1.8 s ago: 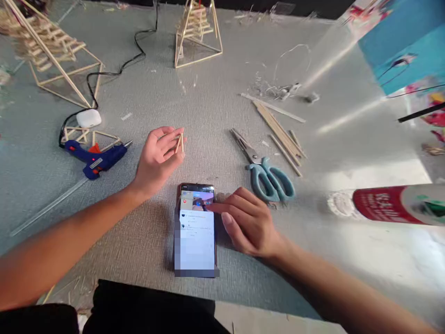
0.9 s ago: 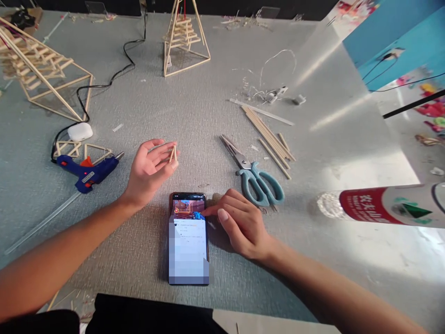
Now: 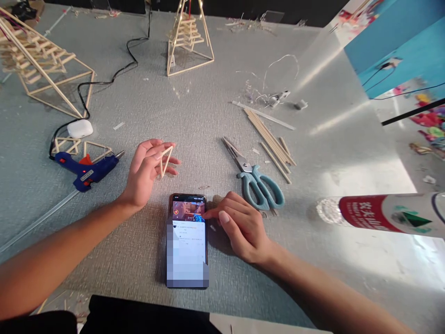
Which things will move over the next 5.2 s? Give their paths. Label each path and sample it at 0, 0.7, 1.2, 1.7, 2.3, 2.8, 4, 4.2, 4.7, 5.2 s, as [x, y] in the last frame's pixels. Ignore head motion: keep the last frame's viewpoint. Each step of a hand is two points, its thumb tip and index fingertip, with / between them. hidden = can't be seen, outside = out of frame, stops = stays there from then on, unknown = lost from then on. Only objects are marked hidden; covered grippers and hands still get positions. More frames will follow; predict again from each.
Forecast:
left hand: [162, 154]/[162, 146] [167, 159]/[162, 145] [167, 157]/[163, 146] [168, 157]/[163, 147] [170, 156]/[164, 147] [171, 155]/[164, 147] [174, 161]/[166, 148] stops
right hand: [223, 215]/[203, 219] [223, 215]/[203, 219] [222, 215]/[202, 219] [220, 216]/[202, 221] [220, 216]/[203, 222] [219, 216]/[202, 223] [218, 217]/[205, 227] [218, 217]/[203, 226] [218, 218]/[205, 227] [217, 218]/[211, 233]

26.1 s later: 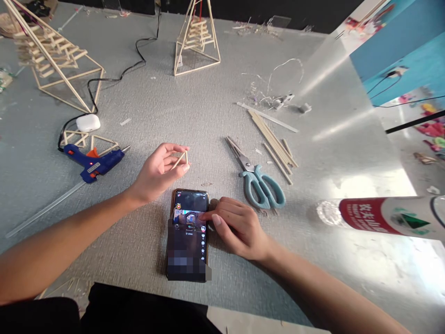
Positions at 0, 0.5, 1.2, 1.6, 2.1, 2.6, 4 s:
left hand: [188, 167]/[183, 155] [182, 153]/[183, 154] [184, 161]/[182, 153] [185, 163]/[182, 154] [184, 163]/[183, 154] [187, 164]/[183, 154] [188, 164]/[183, 155]

